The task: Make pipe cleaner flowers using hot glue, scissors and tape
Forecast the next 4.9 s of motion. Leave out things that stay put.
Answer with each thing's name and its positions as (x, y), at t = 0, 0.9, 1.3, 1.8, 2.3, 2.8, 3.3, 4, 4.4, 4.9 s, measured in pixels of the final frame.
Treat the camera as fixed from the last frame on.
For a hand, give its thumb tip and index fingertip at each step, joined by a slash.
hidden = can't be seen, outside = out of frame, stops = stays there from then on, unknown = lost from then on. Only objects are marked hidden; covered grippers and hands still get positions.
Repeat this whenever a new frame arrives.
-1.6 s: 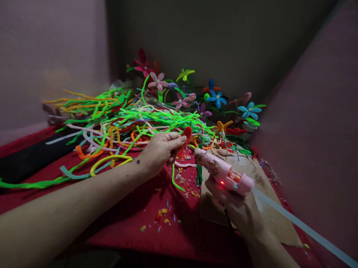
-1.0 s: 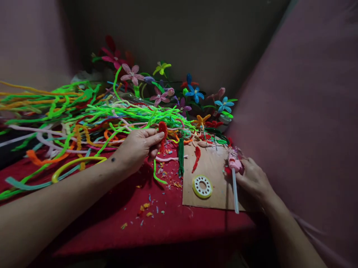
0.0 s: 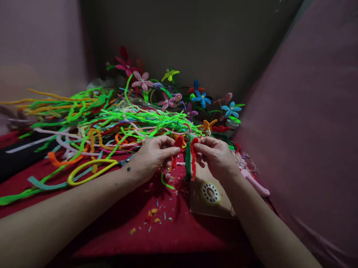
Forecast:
red pipe cleaner petal: (178, 144) (181, 151) (180, 151) (181, 152) (181, 152) (182, 150) (182, 147) (182, 148) (179, 156) (179, 155)
red pipe cleaner petal: (194, 147) (188, 153) (187, 153) (186, 154) (186, 153) (187, 151) (186, 148) (187, 150) (185, 157) (185, 155)
left hand: (183, 149)/(177, 150) (184, 154)/(179, 158) (182, 154)/(179, 159) (183, 154)/(179, 160) (183, 155)/(180, 162) (184, 154)/(181, 160) (182, 148)/(181, 154) (184, 152)/(181, 153) (185, 148)/(185, 149) (181, 148)/(181, 151)
right hand: (194, 145)/(198, 148) (188, 151)/(189, 154) (187, 153)/(187, 155) (187, 153)/(187, 155) (188, 153)/(188, 155) (186, 153)/(190, 151) (182, 156)/(180, 165) (179, 160)/(176, 165) (174, 168)/(177, 174) (179, 162)/(176, 168)

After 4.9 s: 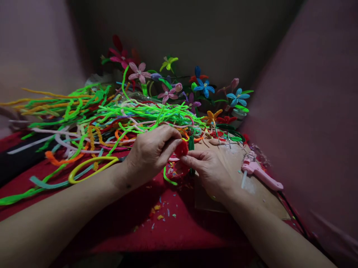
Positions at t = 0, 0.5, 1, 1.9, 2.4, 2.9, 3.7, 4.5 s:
red pipe cleaner petal: (180, 149) (181, 149) (182, 150) (187, 148) (192, 147) (196, 151) (197, 137) (190, 139)
red pipe cleaner petal: (184, 150) (185, 150) (186, 151) (192, 150) (199, 148) (204, 151) (204, 138) (196, 140)
left hand: (181, 142)/(182, 144) (181, 143)/(182, 145) (183, 144)/(182, 147) (180, 146)/(183, 145) (181, 147)/(189, 148) (178, 153)/(191, 154) (180, 138)/(179, 129) (194, 151)/(191, 158)
right hand: (180, 157)/(177, 164) (180, 156)/(178, 167) (180, 158)/(184, 172) (191, 156)/(192, 169) (198, 154)/(195, 161) (201, 156)/(195, 158) (195, 147)/(199, 161) (191, 150)/(190, 147)

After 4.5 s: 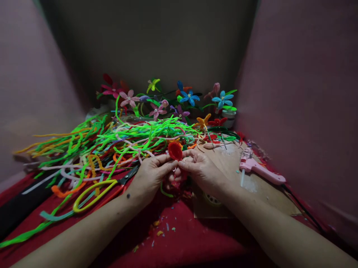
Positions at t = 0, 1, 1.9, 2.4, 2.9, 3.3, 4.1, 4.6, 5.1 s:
red pipe cleaner petal: (173, 151) (205, 166) (201, 167) stops
red pipe cleaner petal: (177, 151) (208, 170) (203, 171) stops
red pipe cleaner petal: hidden hidden hidden (217, 127) (196, 170) (196, 153) (201, 166) (196, 170) (190, 157)
red pipe cleaner petal: hidden hidden hidden (219, 128) (201, 168) (209, 153) (203, 168) (200, 170) (221, 166)
left hand: (181, 161)/(180, 169) (203, 170)/(194, 177) (190, 162)/(189, 167) (189, 154)/(189, 156) (195, 169)/(190, 179) (190, 159)/(195, 167) (199, 167)/(198, 178) (197, 170)/(200, 180) (194, 163)/(191, 169)
right hand: (177, 161)/(179, 157) (221, 134)/(214, 133) (208, 138)/(210, 134) (219, 133)/(217, 131) (194, 161)/(191, 167) (209, 150)/(198, 150) (198, 155)/(198, 157) (197, 161)/(193, 166) (237, 130)/(229, 132)

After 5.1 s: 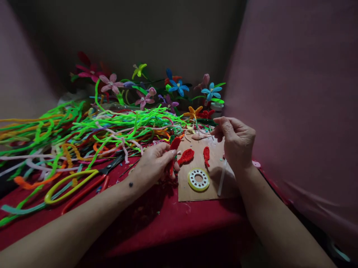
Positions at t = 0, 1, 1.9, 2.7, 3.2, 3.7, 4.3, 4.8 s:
pink hot glue gun: (255, 164) (255, 164) (255, 164) (255, 164) (255, 164) (255, 164) (240, 156) (234, 153)
red pipe cleaner petal: (175, 145) (175, 147) (177, 149) (182, 155) (183, 157) (188, 169) stops
red pipe cleaner petal: (206, 155) (206, 155) (206, 155) (206, 155) (207, 150) (208, 162) (191, 158) (185, 154)
left hand: (179, 151)/(176, 157) (179, 155)/(172, 163) (179, 155)/(173, 165) (183, 160)/(176, 173) (183, 160)/(177, 175) (193, 162)/(192, 163) (193, 165)/(190, 171) (188, 161)/(183, 164)
right hand: (221, 119)/(213, 122) (225, 130)/(220, 133) (228, 152)/(223, 147) (213, 149)/(210, 144) (205, 151)/(200, 146) (206, 148)/(202, 146) (219, 148)/(212, 143) (243, 161)/(239, 151)

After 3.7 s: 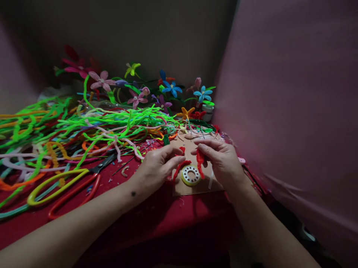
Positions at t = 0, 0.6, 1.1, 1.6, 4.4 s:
pink hot glue gun: (239, 159) (228, 154) (223, 152) (222, 126) (172, 140)
red pipe cleaner petal: (200, 157) (185, 154) (179, 151) (160, 130) (139, 134)
left hand: (186, 158)/(185, 159) (187, 161)/(184, 166) (182, 157)/(177, 161) (164, 139)/(161, 140) (145, 138)/(138, 149)
right hand: (198, 145)/(194, 143) (209, 145)/(203, 141) (230, 158)/(227, 149) (213, 134)/(210, 131) (163, 148)/(159, 136)

